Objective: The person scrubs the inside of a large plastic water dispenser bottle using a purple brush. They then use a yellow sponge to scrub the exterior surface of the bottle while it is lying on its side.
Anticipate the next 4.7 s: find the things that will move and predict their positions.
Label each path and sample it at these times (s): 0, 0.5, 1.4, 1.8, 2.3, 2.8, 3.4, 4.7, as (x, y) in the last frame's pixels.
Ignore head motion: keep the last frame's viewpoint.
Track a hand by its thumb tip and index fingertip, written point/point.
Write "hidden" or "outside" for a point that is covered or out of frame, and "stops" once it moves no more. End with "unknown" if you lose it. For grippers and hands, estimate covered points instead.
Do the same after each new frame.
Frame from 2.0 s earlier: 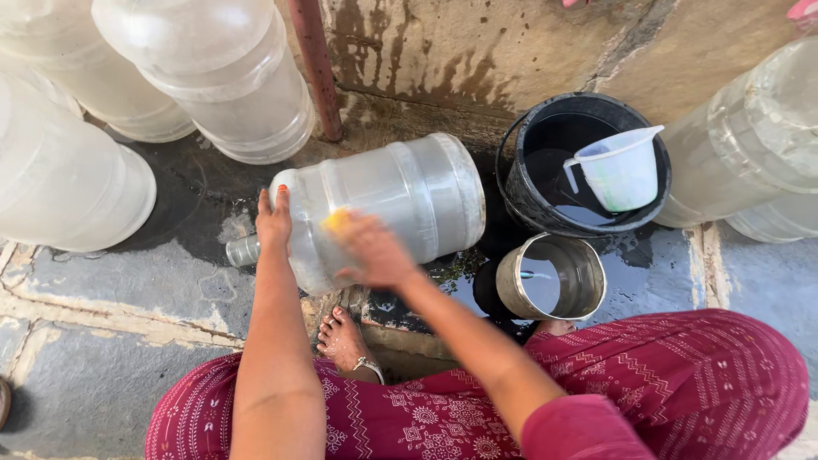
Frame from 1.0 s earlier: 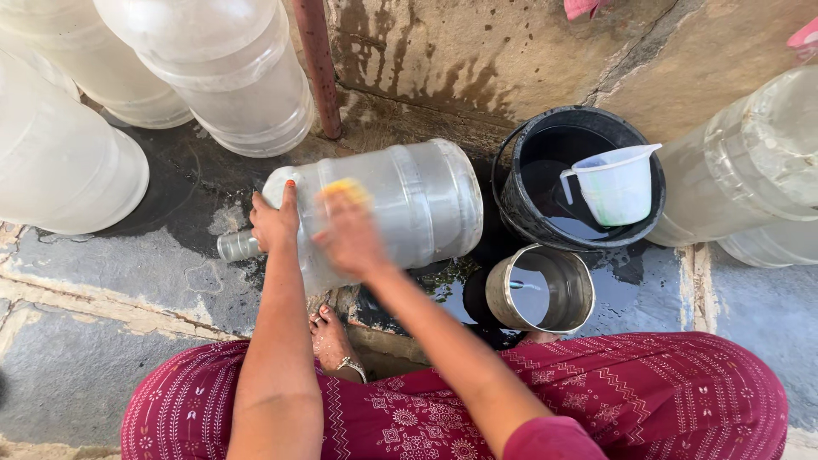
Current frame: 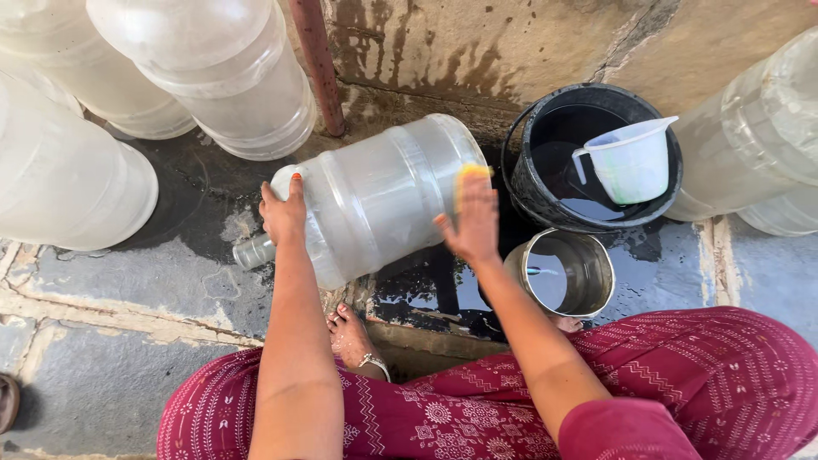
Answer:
yellow sponge: (472, 178) (372, 243) (431, 164) (458, 172) (489, 169) (376, 192) (329, 195) (490, 152)
left hand: (299, 178)/(262, 183) (299, 177)/(266, 177) (312, 187)/(266, 183) (310, 186)/(266, 180) (314, 191)/(270, 189) (309, 184)/(267, 181) (301, 180)/(276, 179) (314, 189)/(281, 179)
right hand: (432, 218)/(461, 179) (375, 289)/(365, 252) (394, 202)/(425, 175) (428, 212)/(453, 176) (462, 165)/(494, 167) (374, 210)/(370, 201) (328, 227)/(321, 194) (481, 148)/(494, 152)

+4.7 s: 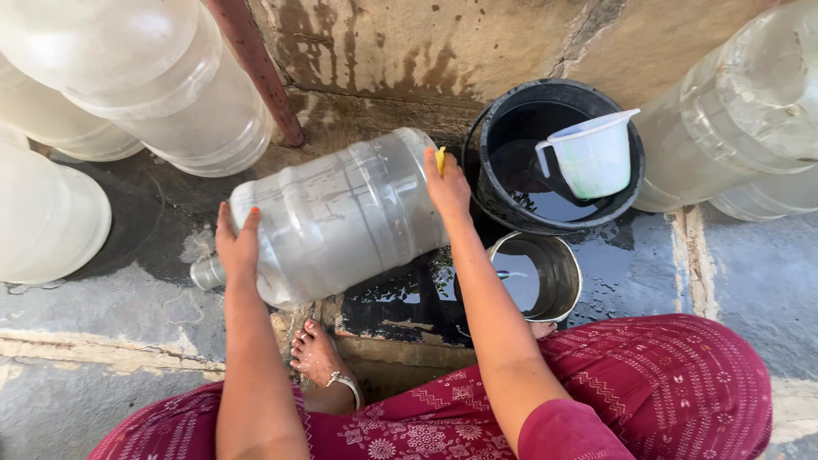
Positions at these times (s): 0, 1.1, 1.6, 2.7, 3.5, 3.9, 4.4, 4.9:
large clear plastic water bottle: (339, 218) (341, 221) (333, 216) (337, 235) (342, 223) (333, 219) (347, 239) (351, 234)
yellow sponge: (440, 160) (275, 234) (456, 202) (372, 167) (322, 206) (428, 196) (453, 176) (274, 245)
left hand: (255, 213)/(222, 204) (249, 204)/(222, 200) (237, 230)/(216, 227) (223, 216)/(220, 213) (222, 207)/(226, 202) (206, 205)/(206, 210) (258, 222)/(232, 217) (262, 210)/(242, 203)
right hand: (429, 157)/(446, 158) (270, 295)/(274, 237) (424, 201)/(442, 204) (361, 175)/(381, 157) (320, 242)/(320, 225) (415, 211)/(437, 180) (441, 172)/(454, 184) (265, 278)/(275, 224)

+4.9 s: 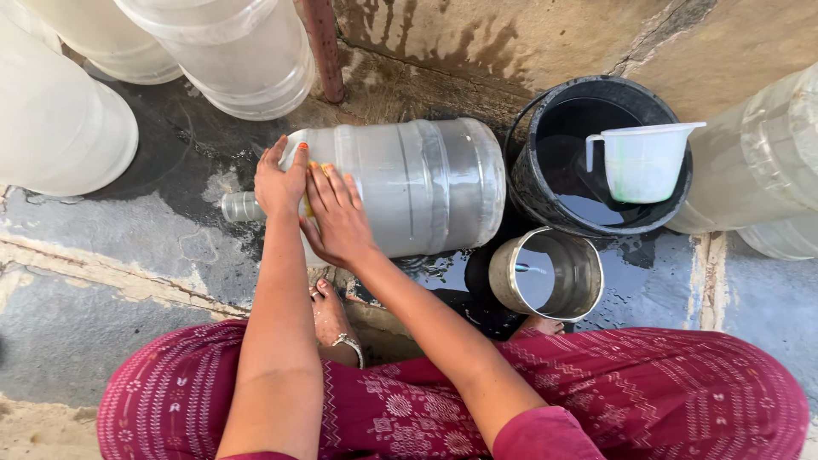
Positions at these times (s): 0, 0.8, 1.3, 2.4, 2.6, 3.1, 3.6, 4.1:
large clear plastic water bottle: (386, 190) (387, 185) (378, 182) (378, 196) (378, 198) (374, 187) (384, 205) (410, 166)
yellow sponge: (313, 185) (325, 168) (499, 160) (445, 153) (325, 193) (437, 152) (419, 107) (390, 153)
left hand: (304, 149)/(283, 139) (307, 142)/(284, 132) (278, 175)/(266, 166) (294, 151)/(264, 151) (250, 156)/(235, 176) (233, 152)/(241, 150) (348, 114)/(327, 83) (388, 76)/(347, 59)
right hand: (299, 216)/(317, 164) (311, 224)/(316, 172) (472, 157)/(495, 166) (401, 178)/(445, 152) (311, 252)/(322, 192) (407, 176)/(440, 141) (416, 132)/(417, 89) (372, 210)/(389, 157)

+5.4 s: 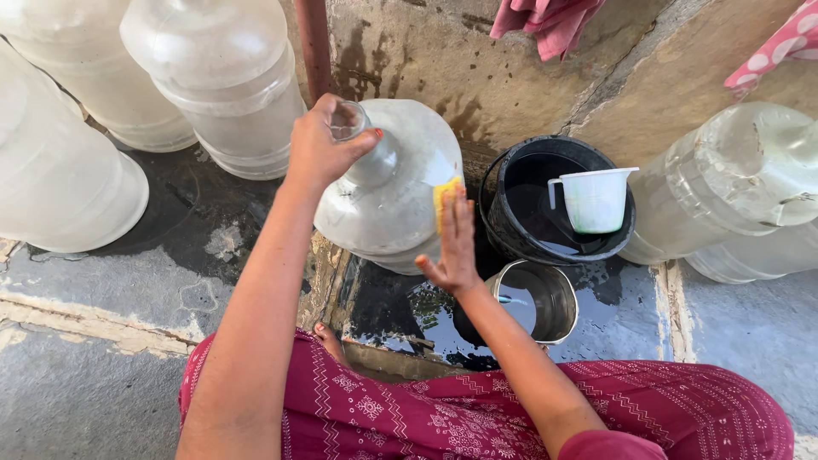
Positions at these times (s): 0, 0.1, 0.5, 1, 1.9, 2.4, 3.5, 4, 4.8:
large clear plastic water bottle: (390, 187) (392, 182) (396, 181) (396, 173) (382, 176) (383, 180) (366, 185) (354, 184) (366, 178)
yellow sponge: (446, 198) (436, 209) (426, 137) (327, 220) (401, 215) (436, 160) (402, 165) (455, 205) (444, 250)
left hand: (375, 134)/(347, 120) (373, 129)/(345, 116) (383, 133)/(352, 116) (382, 131)/(347, 110) (347, 137)/(328, 116) (314, 141)/(310, 121) (269, 131)/(257, 130) (237, 133)/(230, 131) (272, 121)/(229, 116)
right hand: (420, 259)/(452, 202) (413, 268)/(442, 207) (408, 181)/(423, 135) (321, 278)/(311, 238) (380, 267)/(407, 220) (440, 213)/(441, 166) (416, 210)/(410, 171) (435, 213)/(457, 197) (477, 226)/(435, 230)

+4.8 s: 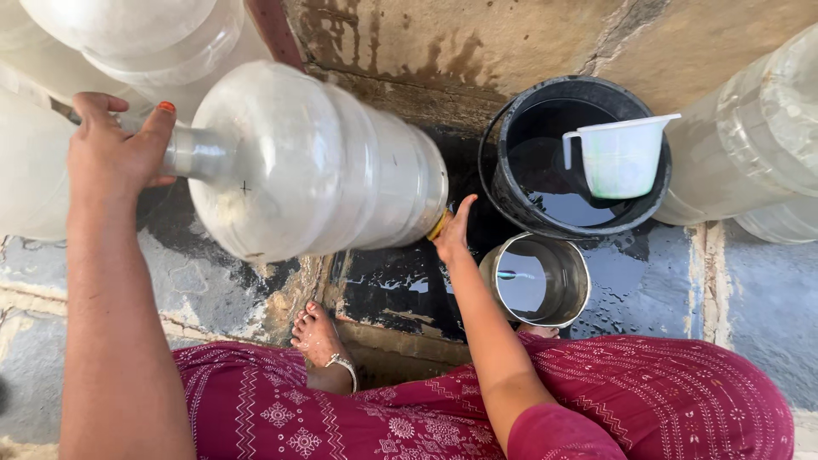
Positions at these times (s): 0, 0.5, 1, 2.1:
yellow sponge: (440, 226) (313, 163) (417, 163) (424, 163)
left hand: (168, 110)/(119, 109) (204, 134)/(143, 106) (189, 125)/(127, 112) (205, 132)/(148, 107)
right hand: (475, 198)/(430, 201) (343, 238)/(340, 170) (394, 187)/(396, 183) (422, 174)/(422, 167)

